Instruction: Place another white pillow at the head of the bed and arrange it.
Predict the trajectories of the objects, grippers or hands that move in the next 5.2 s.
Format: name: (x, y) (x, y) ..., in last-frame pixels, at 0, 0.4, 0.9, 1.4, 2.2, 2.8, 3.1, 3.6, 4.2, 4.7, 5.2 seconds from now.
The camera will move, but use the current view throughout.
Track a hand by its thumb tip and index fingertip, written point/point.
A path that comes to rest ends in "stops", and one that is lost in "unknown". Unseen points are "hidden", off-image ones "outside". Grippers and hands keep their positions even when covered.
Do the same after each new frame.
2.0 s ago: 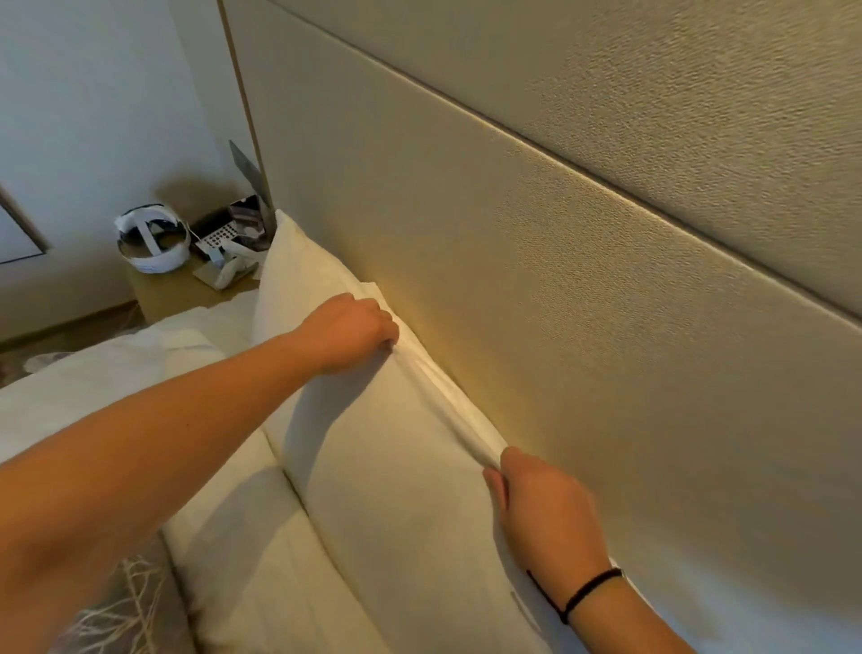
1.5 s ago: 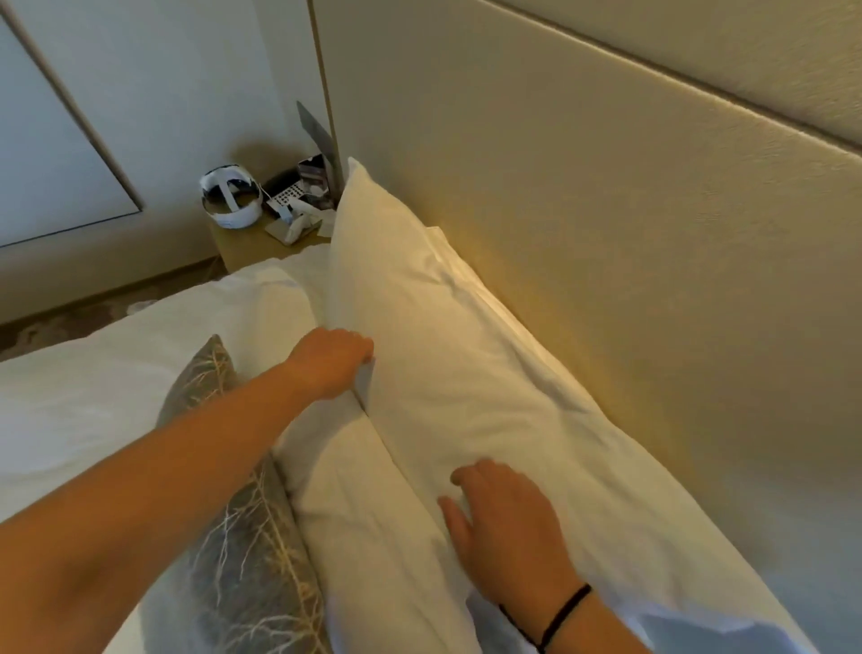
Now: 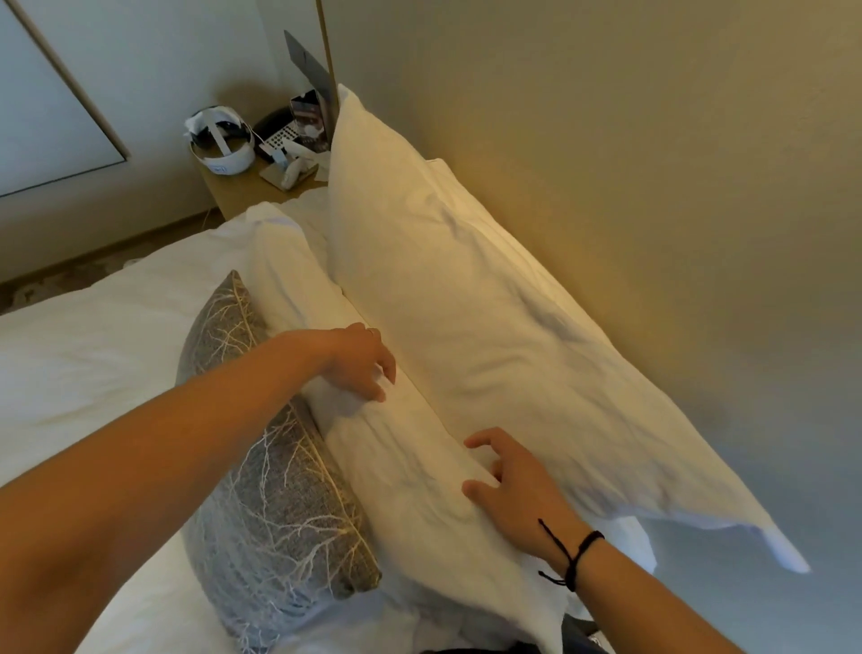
small white pillow: (391, 452) (407, 452) (392, 437) (346, 378) (332, 364) (328, 348) (341, 365) (353, 372) (360, 391) (367, 399) (337, 366)
gray branch-patterned cushion: (269, 492) (269, 492) (269, 492) (269, 492) (269, 492) (269, 492) (269, 492) (269, 492) (269, 492) (269, 492) (287, 476)
left hand: (385, 396)/(391, 381) (405, 370)/(402, 368) (380, 355)/(379, 357) (369, 335)/(368, 329) (257, 191)/(264, 191) (307, 250)/(319, 250) (300, 285)/(317, 263) (330, 284)/(330, 279) (311, 321)/(328, 316) (325, 311)/(330, 309) (251, 346)/(243, 317)
right hand: (464, 478)/(465, 445) (525, 499)/(511, 485) (476, 470)/(469, 471) (367, 366)/(364, 339) (329, 312)/(346, 309) (327, 357)/(351, 325) (349, 409)/(370, 354) (372, 420)/(380, 371) (375, 461)/(406, 443) (413, 437)/(424, 454) (314, 416)/(318, 397)

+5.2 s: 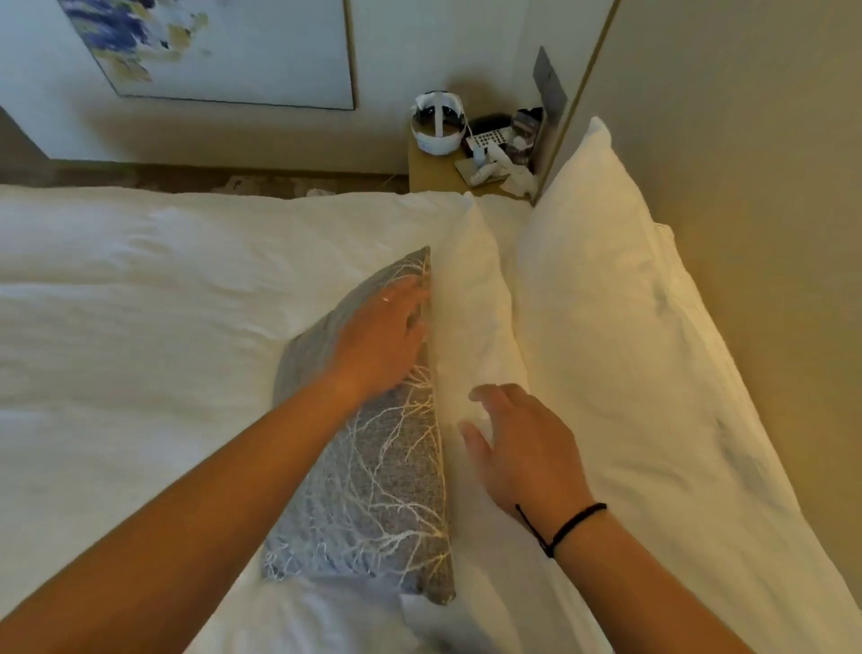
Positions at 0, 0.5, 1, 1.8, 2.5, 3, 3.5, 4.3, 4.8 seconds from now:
large white pillow: (653, 391) (653, 391) (653, 391) (653, 391) (653, 391) (653, 391) (733, 518) (811, 628) (811, 628)
small white pillow: (478, 378) (478, 378) (478, 378) (478, 378) (539, 470) (560, 529) (557, 529) (557, 529) hidden
gray branch-patterned cushion: (370, 438) (398, 428) (426, 419) (411, 422) (427, 395) (423, 428) (438, 503) (465, 619) hidden
left hand: (427, 321)/(431, 292) (306, 450)/(291, 439) (349, 424)/(331, 425) (424, 430)/(390, 403) (518, 498)/(452, 415) (506, 491)/(455, 417) (544, 577)/(490, 490) outside outside
right hand: (461, 418)/(468, 400) (302, 434)/(306, 397) (347, 405)/(359, 368) (383, 389)/(376, 389) outside outside outside outside unknown

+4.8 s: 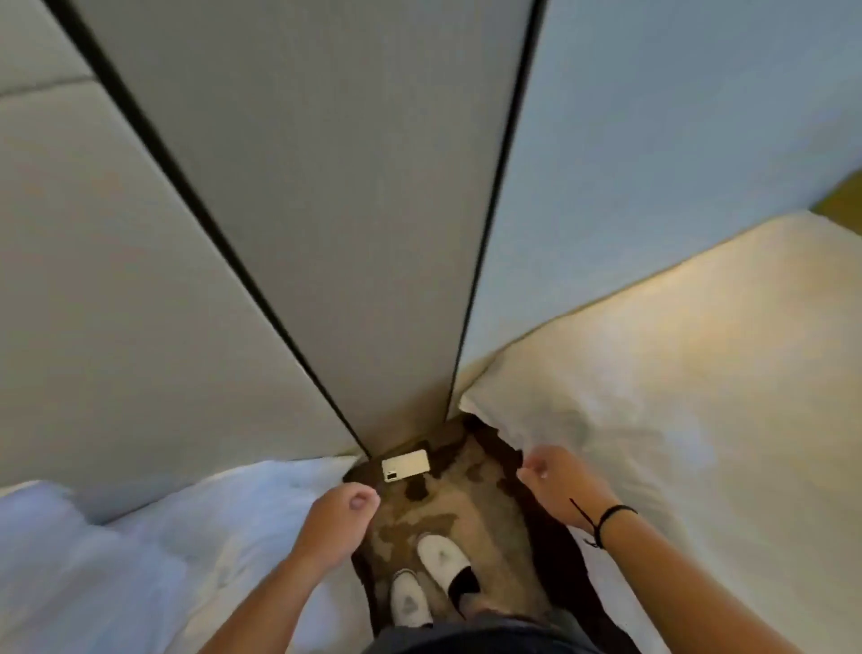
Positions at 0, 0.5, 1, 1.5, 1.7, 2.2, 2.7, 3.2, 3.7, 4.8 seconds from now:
left hand: (376, 492)/(380, 500) (595, 568)/(585, 593) outside outside outside outside outside outside outside outside
right hand: (518, 470)/(522, 483) outside outside outside outside outside outside outside outside outside

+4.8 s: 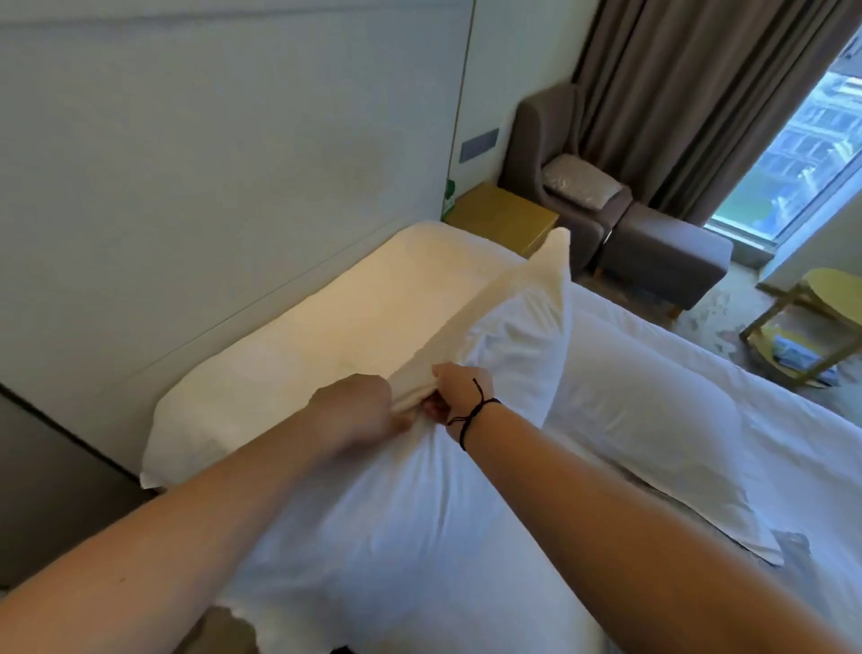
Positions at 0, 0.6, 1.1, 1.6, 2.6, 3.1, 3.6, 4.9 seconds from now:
large white pillow: (418, 445) (396, 483) (393, 463) (390, 424) (354, 263) (339, 268) (314, 274) (314, 274)
small white pillow: (646, 411) (646, 411) (646, 411) (646, 411) (646, 411) (646, 411) (646, 411) (636, 385)
left hand: (419, 416)/(379, 415) (338, 449)/(315, 472) (343, 448)/(306, 473) (287, 360)/(252, 398) (228, 241)/(219, 265) (205, 232)/(183, 255) (337, 281)/(337, 265) (532, 371)/(532, 366)
right hand: (435, 381)/(433, 380) (400, 453)/(409, 405) (382, 410)/(416, 404) (338, 372)/(376, 355) (260, 221)/(304, 221) (273, 234)/(299, 235) (387, 318)/(398, 326) (548, 428)/(589, 423)

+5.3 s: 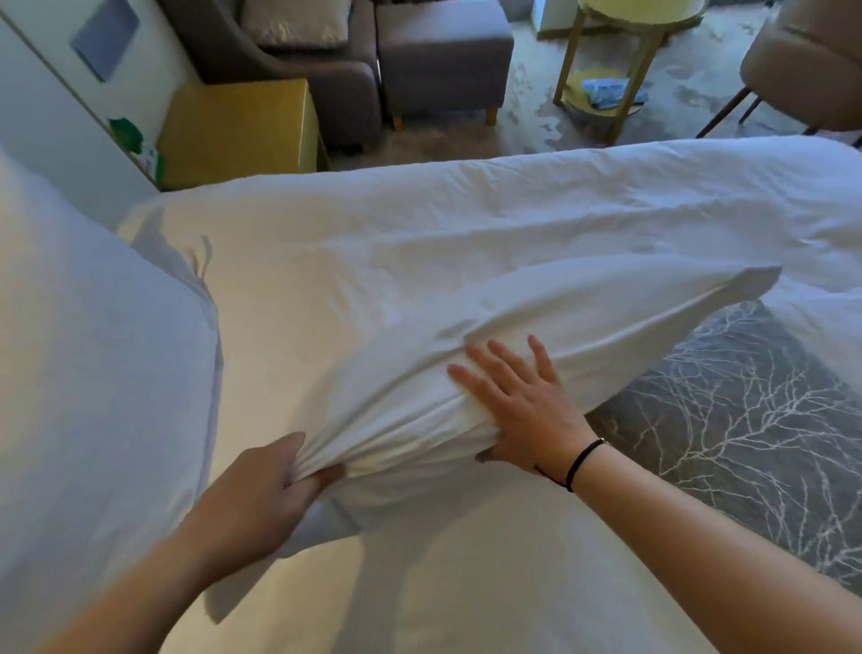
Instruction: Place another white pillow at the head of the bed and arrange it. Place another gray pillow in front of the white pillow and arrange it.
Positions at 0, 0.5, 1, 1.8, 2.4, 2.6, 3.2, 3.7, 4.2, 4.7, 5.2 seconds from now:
small white pillow: (498, 364) (479, 353) (347, 395) (200, 420) (215, 409) (205, 422) (206, 415) stops
gray branch-patterned cushion: (748, 432) (748, 432) (748, 432) (748, 432) (748, 432) (748, 432) (748, 432) outside outside outside (694, 648)
left hand: (338, 463)/(315, 471) (274, 482)/(225, 437) (113, 528)/(38, 451) outside outside (85, 638)/(45, 577) outside/(570, 600) outside/(714, 638) (788, 615)/outside (671, 572)/(669, 622) outside
right hand: (477, 461)/(459, 360) (433, 393)/(420, 383) (280, 360)/(313, 367) outside/(49, 420) (17, 549)/(49, 487) (82, 541)/(99, 529) outside/(768, 652) (809, 643)/(792, 651) (752, 635)/outside outside outside/(610, 451)

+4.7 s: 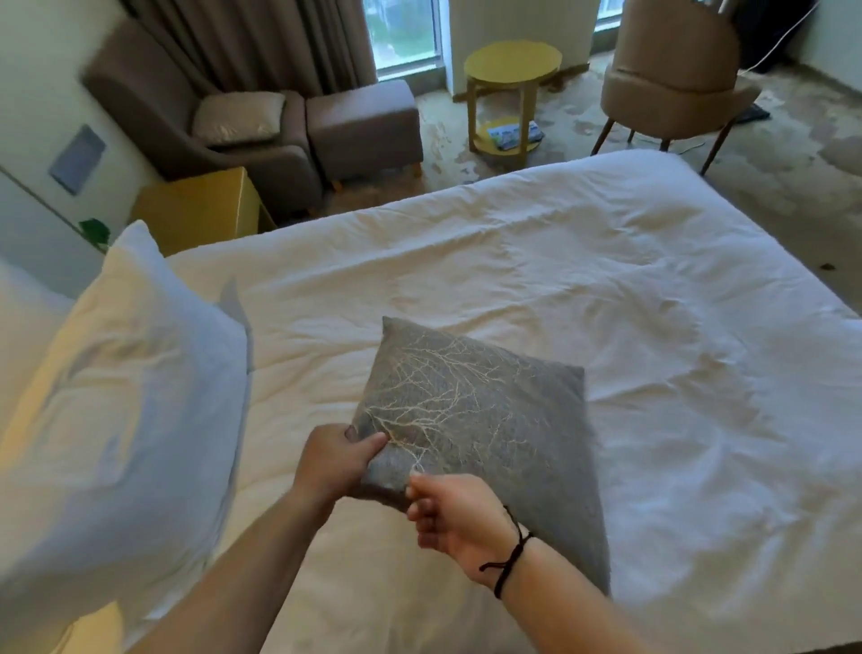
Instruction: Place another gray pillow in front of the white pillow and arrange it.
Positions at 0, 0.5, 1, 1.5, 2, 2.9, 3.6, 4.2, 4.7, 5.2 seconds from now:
large white pillow: (24, 317) (24, 317) (24, 317) (24, 317) (24, 317) outside outside outside outside outside
gray branch-patterned cushion: (485, 432) (352, 457) (331, 456) (120, 370) (112, 382) (159, 372) stops
left hand: (385, 438)/(368, 460) (239, 524)/(246, 480) (216, 536)/(184, 552) (19, 459)/(21, 476) outside/(5, 492) outside outside outside outside outside
right hand: (409, 476)/(409, 496) (354, 454)/(295, 353) (316, 392)/(306, 401) (53, 346)/(47, 348) outside/(44, 422) outside outside outside outside outside

